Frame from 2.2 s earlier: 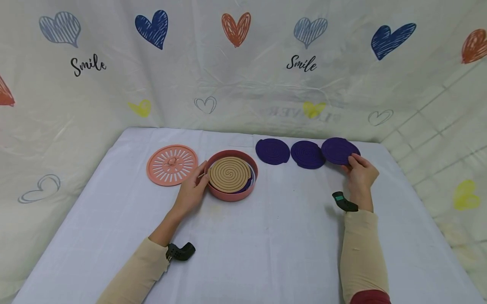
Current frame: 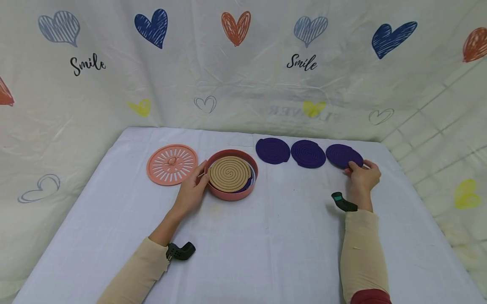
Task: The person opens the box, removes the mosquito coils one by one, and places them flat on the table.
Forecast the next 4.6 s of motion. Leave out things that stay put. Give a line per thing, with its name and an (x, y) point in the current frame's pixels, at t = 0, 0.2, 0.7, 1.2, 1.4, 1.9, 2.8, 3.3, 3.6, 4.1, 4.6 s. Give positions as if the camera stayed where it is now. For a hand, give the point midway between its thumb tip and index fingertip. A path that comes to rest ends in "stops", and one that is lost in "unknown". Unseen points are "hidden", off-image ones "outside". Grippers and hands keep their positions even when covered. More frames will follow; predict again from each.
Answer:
right hand: (364, 161) (364, 161) (363, 164) (367, 163) (368, 162) (371, 155) (371, 146) (372, 140) (372, 139) (369, 136) (365, 132)

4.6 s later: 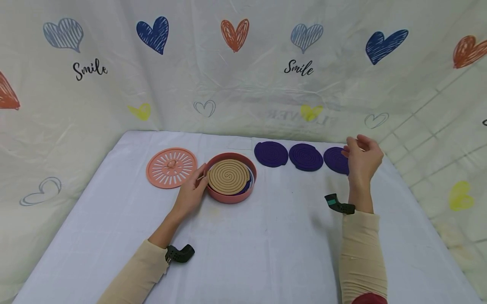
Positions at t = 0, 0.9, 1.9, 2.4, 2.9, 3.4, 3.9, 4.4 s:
right hand: (360, 135) (348, 132) (324, 135) (310, 138) (294, 143) (280, 148) (271, 153) (263, 158)

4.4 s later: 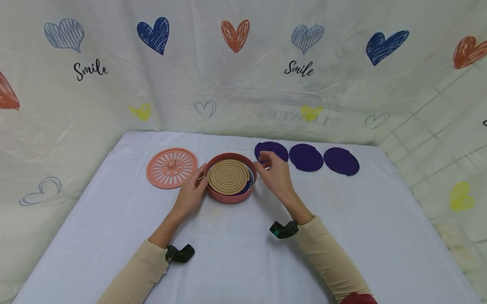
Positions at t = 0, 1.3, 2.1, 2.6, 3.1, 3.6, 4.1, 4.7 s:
right hand: (263, 158) (251, 171) (248, 173) (248, 171) (247, 171) (243, 177) (244, 176) (246, 174)

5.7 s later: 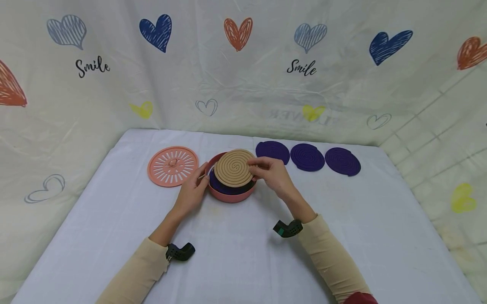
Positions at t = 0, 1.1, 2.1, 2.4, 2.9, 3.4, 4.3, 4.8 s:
tan mosquito coil: (235, 168) (238, 166) (253, 165) (254, 164) (263, 160) (273, 157) (279, 163) (277, 169)
right hand: (254, 166) (256, 164) (274, 164) (275, 163) (284, 160) (294, 157) (298, 163) (296, 168)

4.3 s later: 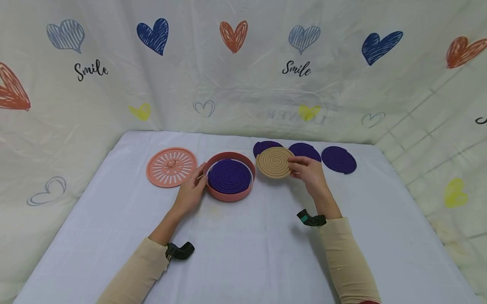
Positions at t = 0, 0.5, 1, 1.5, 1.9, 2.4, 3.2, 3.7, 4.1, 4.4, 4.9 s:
tan mosquito coil: (276, 162) (274, 168) (273, 173) (273, 176) (273, 178) stops
right hand: (295, 162) (293, 167) (292, 171) (291, 173) (291, 176) (292, 178) (295, 177) (298, 176) stops

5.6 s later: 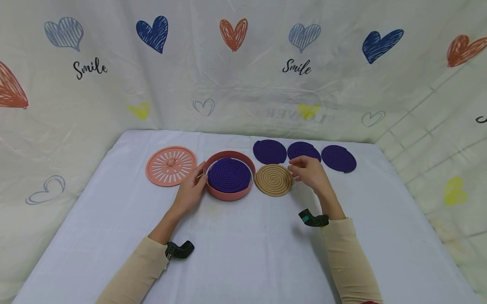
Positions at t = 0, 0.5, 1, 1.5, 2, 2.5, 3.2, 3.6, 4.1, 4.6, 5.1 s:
right hand: (297, 165) (295, 162) (293, 161) (287, 158) (278, 157) (269, 156) (259, 156) (256, 159) (253, 161) (251, 163) (249, 165)

